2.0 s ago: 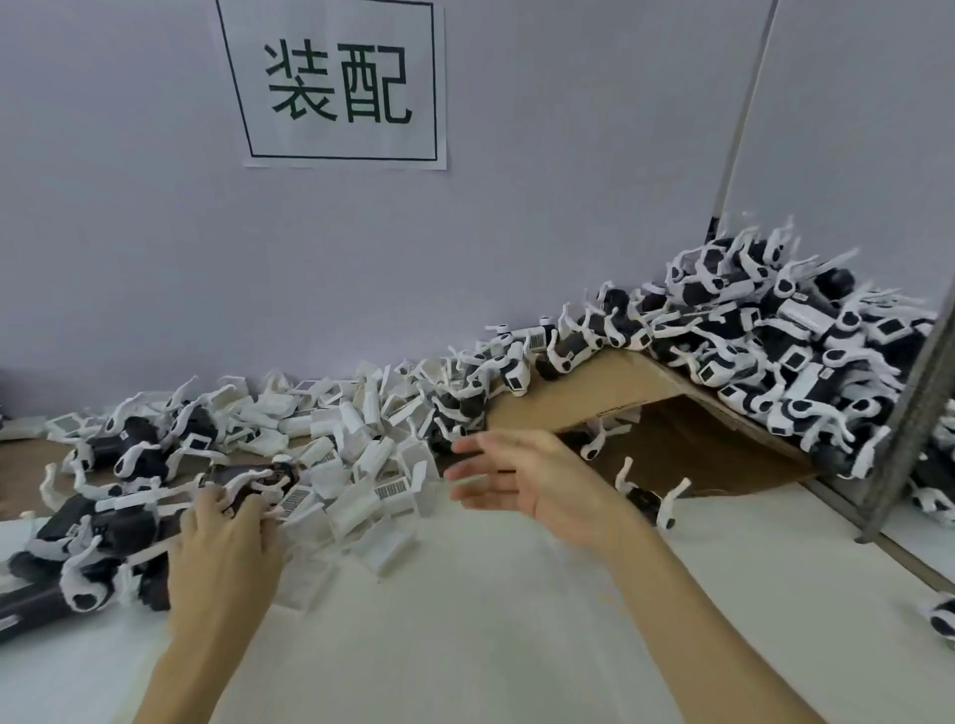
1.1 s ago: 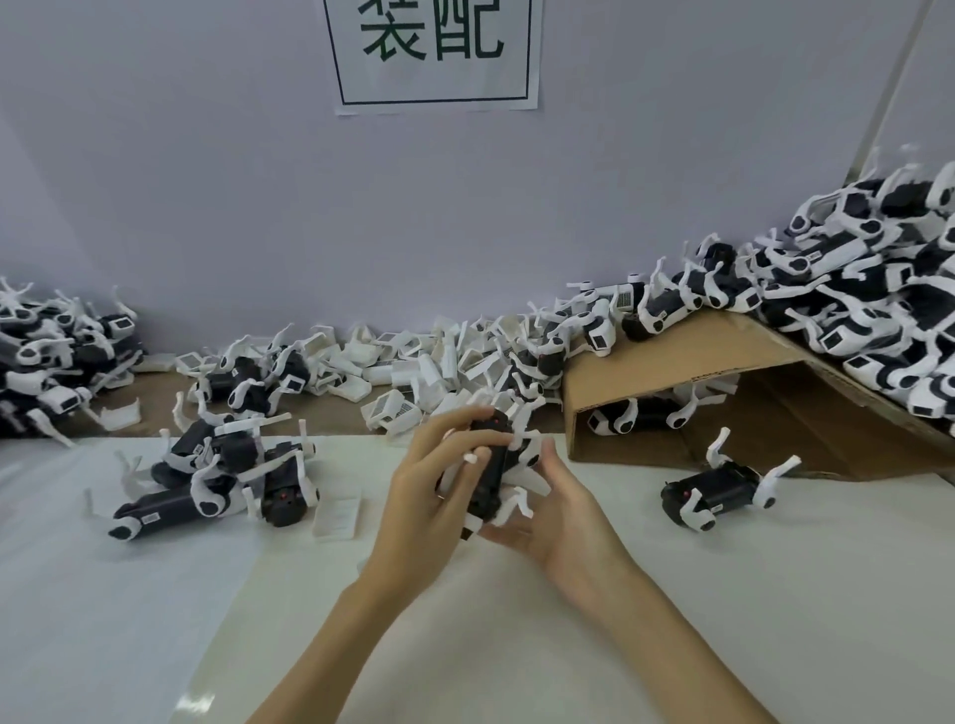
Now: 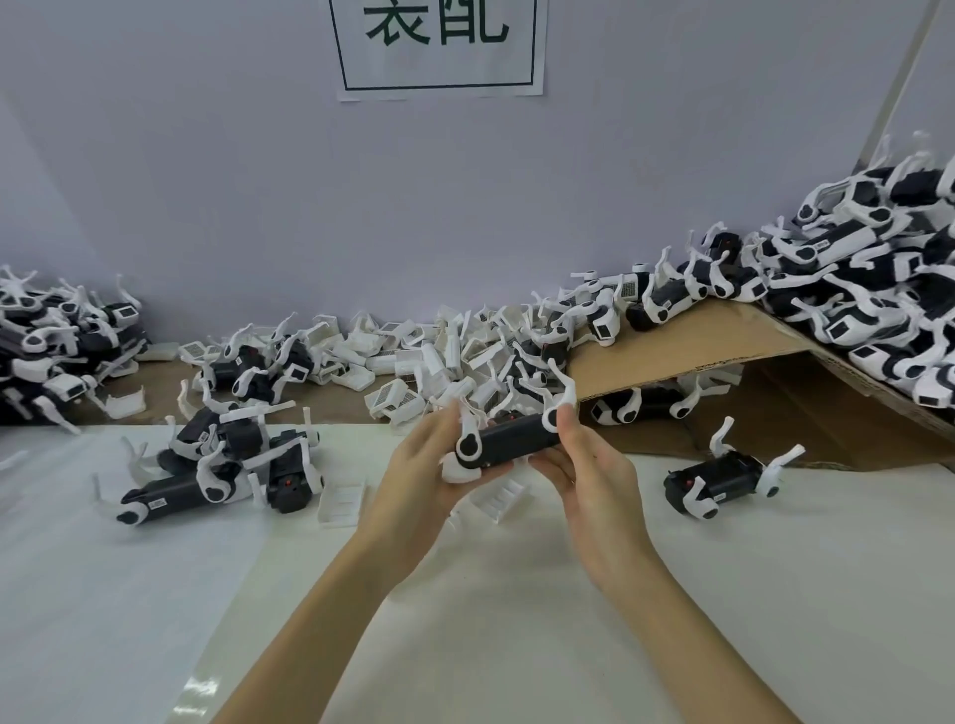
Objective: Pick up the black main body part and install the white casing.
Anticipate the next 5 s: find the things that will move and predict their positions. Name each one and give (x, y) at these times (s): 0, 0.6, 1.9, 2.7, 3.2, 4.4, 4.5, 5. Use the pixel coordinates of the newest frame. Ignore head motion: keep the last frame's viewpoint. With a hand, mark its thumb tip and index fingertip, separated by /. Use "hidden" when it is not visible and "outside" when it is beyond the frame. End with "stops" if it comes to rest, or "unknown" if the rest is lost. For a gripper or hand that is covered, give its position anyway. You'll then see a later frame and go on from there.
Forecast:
black robot dog body with white legs: (509, 437) (522, 423) (511, 457) (492, 428) (496, 446) (400, 460) (403, 460) (469, 489)
white vented casing: (497, 499) (497, 499) (497, 499) (497, 499) (497, 499) (496, 498) (515, 466) (556, 470)
left hand: (456, 391)/(477, 421) (491, 427)/(483, 415) (502, 429)/(503, 418) (475, 453)/(466, 387) (479, 479)/(469, 427) (347, 401)/(395, 426) (350, 402)/(396, 425) (411, 406)/(455, 447)
right hand: (566, 405)/(530, 420) (546, 419)/(540, 385) (541, 441)/(502, 435) (524, 473)/(526, 414) (533, 474)/(530, 426) (507, 501)/(508, 502) (517, 471)/(516, 474) (545, 426)/(524, 440)

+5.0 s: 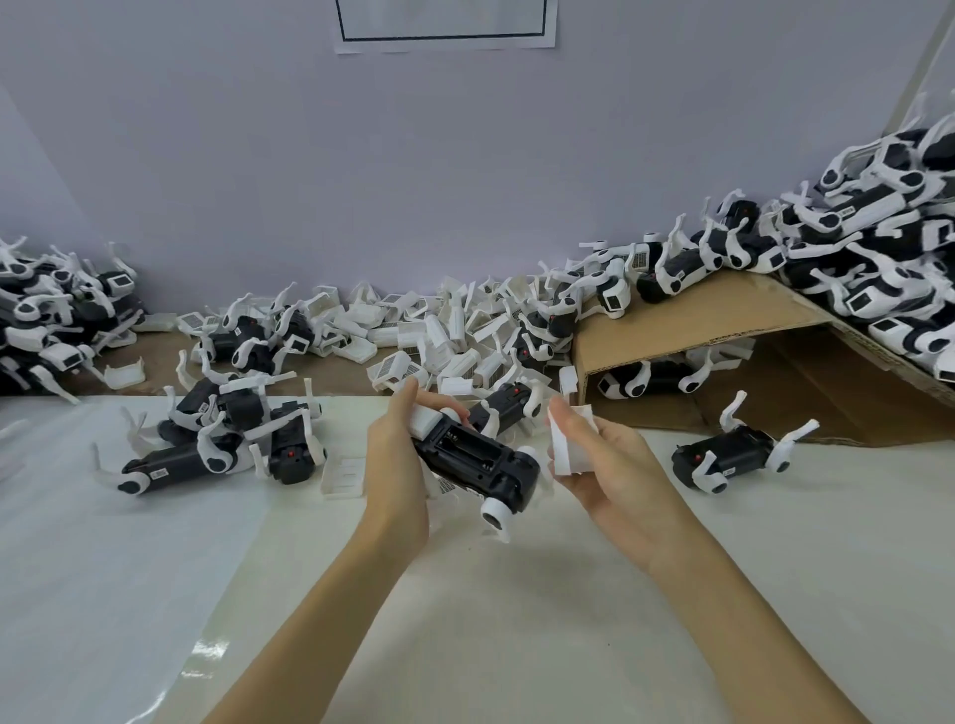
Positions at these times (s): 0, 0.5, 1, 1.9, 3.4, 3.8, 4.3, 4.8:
black robot dog body with white legs: (475, 461) (497, 479) (498, 483) (465, 492) (508, 453) (509, 462) (509, 452) (495, 470)
white vented casing: (571, 440) (568, 426) (550, 419) (491, 470) (527, 439) (519, 448) (519, 448) (511, 474)
left hand: (415, 377)/(461, 419) (441, 386)/(483, 437) (441, 388)/(481, 439) (433, 383)/(470, 445) (479, 390)/(490, 406) (481, 397)/(499, 414) (505, 398)/(499, 414) (502, 439)/(505, 423)
right hand: (554, 397)/(532, 412) (561, 407)/(536, 404) (531, 435)/(529, 400) (492, 517)/(479, 455) (508, 477)/(515, 408) (504, 486)/(508, 424) (507, 474)/(504, 417) (515, 475)/(494, 462)

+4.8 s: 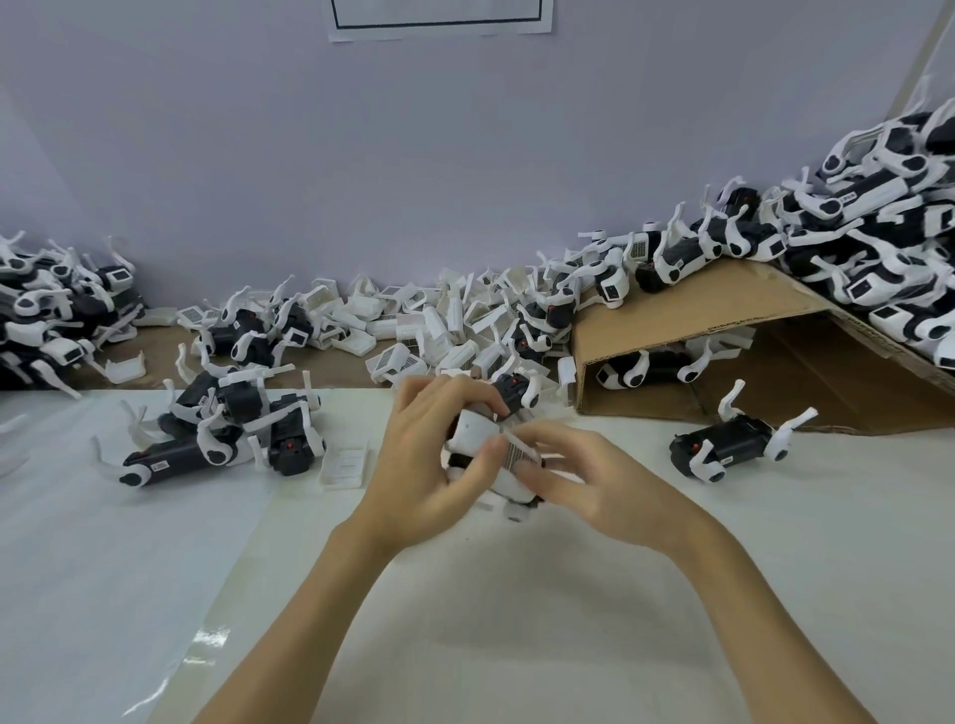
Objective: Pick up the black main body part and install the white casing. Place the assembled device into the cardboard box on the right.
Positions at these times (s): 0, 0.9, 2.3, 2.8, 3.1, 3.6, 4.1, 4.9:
black robot dog body with white legs: (491, 460) (467, 449) (896, 143) stops
white vented casing: (507, 464) (467, 452) hidden hidden hidden hidden hidden hidden
black robot dog body with white legs: (240, 399) (240, 399) (240, 399) (249, 393) (266, 395) (309, 398) (460, 438) (518, 399)
left hand: (498, 428)/(501, 413) (440, 362)/(451, 377) (312, 419)/(283, 377) (297, 441)/(278, 433) (299, 432)/(297, 378) (329, 369)/(341, 354) (426, 358)/(418, 354) (469, 378)/(456, 369)
right hand: (512, 464)/(491, 452) (475, 456)/(471, 441) (520, 427)/(508, 415) (534, 428)/(517, 425) (540, 429)/(520, 425) (546, 424)/(527, 419) (498, 431)/(502, 412) (564, 389)/(538, 387)

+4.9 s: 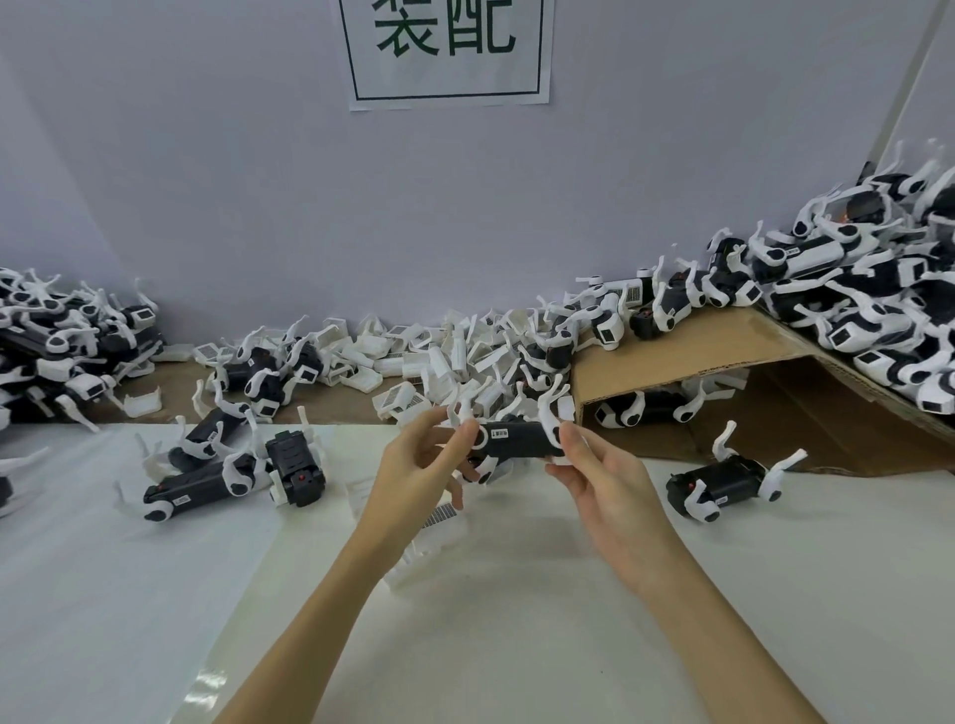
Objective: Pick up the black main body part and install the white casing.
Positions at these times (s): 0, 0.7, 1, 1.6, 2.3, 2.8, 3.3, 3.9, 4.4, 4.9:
black robot dog body with white legs: (515, 439) (522, 433) (523, 448) (513, 448) (506, 454) (518, 441) (576, 501) (547, 501) (503, 456) (470, 465)
left hand: (470, 418)/(459, 407) (465, 456)/(475, 383) (460, 405)/(478, 436) (477, 423)/(495, 420) (513, 477)/(498, 427) (529, 469)/(492, 416) (517, 468)/(515, 425) (563, 497)/(536, 426) (452, 417)/(478, 414) (403, 396)/(446, 414)
right hand: (561, 429)/(537, 425) (576, 412)/(525, 420) (540, 462)/(550, 392) (554, 430)/(550, 401) (521, 485)/(528, 423) (550, 427)/(520, 447) (598, 408)/(517, 447) (574, 430)/(525, 486) (506, 513)/(518, 434) (473, 511)/(499, 431)

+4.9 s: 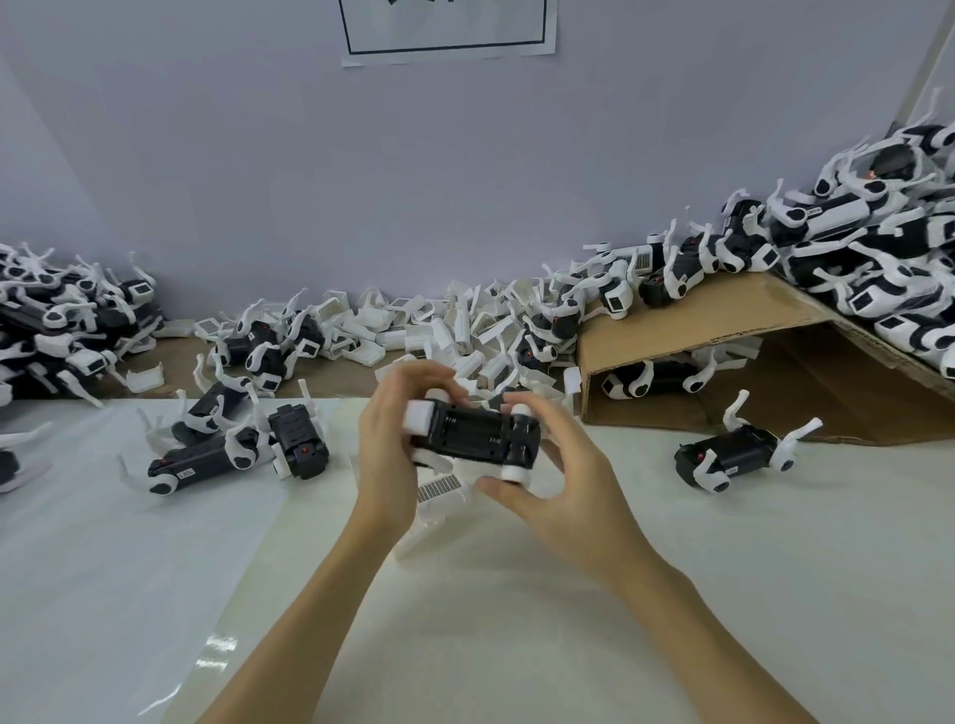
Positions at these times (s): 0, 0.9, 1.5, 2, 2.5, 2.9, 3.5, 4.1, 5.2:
black robot dog body with white legs: (473, 434) (389, 413) (481, 459) (504, 475) (504, 475) (501, 475) (515, 430) (506, 429) (503, 443)
white vented casing: (439, 493) (503, 435) (574, 423) (532, 430) (514, 420) (500, 462) (520, 438) (517, 435) (518, 449)
left hand: (403, 366)/(449, 385) (339, 390)/(356, 408) (424, 383)/(447, 429) (452, 397)/(470, 443) (448, 397)/(471, 439) (453, 398)/(482, 423) (514, 443)/(494, 395) (505, 440)/(488, 403) (503, 437)/(500, 409)
right hand: (477, 482)/(503, 402) (517, 437)/(506, 419) (578, 394)/(554, 403) (558, 427)/(540, 418) (537, 431)/(527, 401) (524, 442)/(503, 440) (505, 450)/(521, 410) (515, 448)/(528, 420) (511, 453)/(510, 440)

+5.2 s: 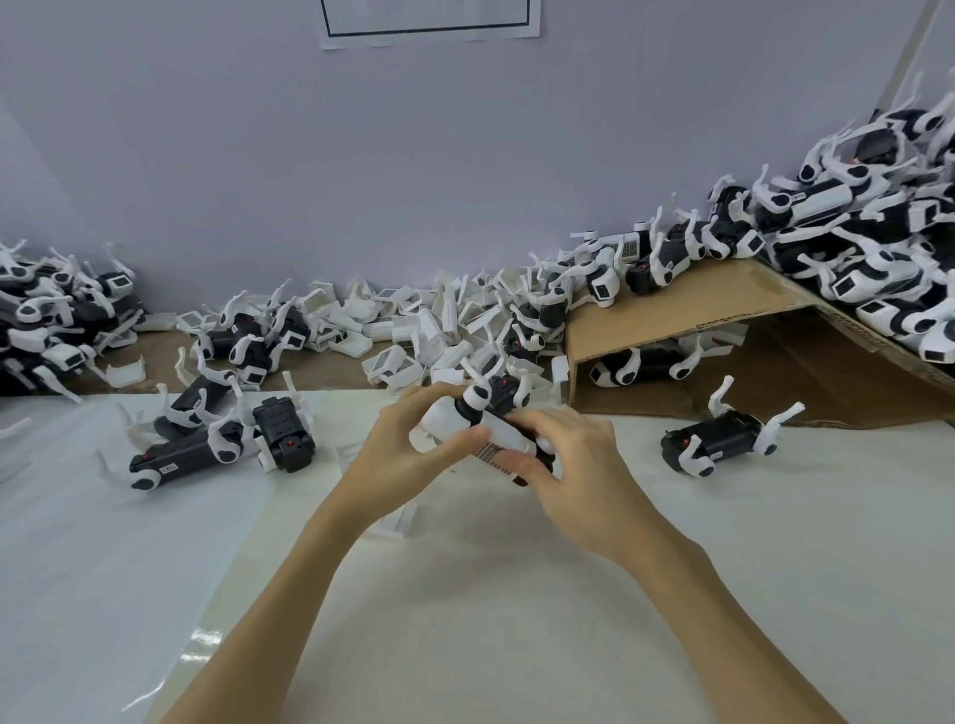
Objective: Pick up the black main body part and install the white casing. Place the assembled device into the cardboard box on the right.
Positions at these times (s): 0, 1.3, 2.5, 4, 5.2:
black robot dog body with white legs: (489, 431) (501, 407) (911, 124) stops
white vented casing: (503, 437) (524, 401) hidden hidden hidden
black robot dog body with white legs: (500, 393) (500, 393) (500, 393) (515, 401) (495, 413)
left hand: (489, 426)/(486, 398) (452, 366)/(477, 414) (451, 379)/(448, 367) (484, 401)/(452, 369) (479, 411)/(478, 375)
right hand: (498, 442)/(497, 429) (517, 437)/(514, 385) (771, 208)/(717, 220) (544, 393)/(532, 385) (521, 450)/(521, 404)

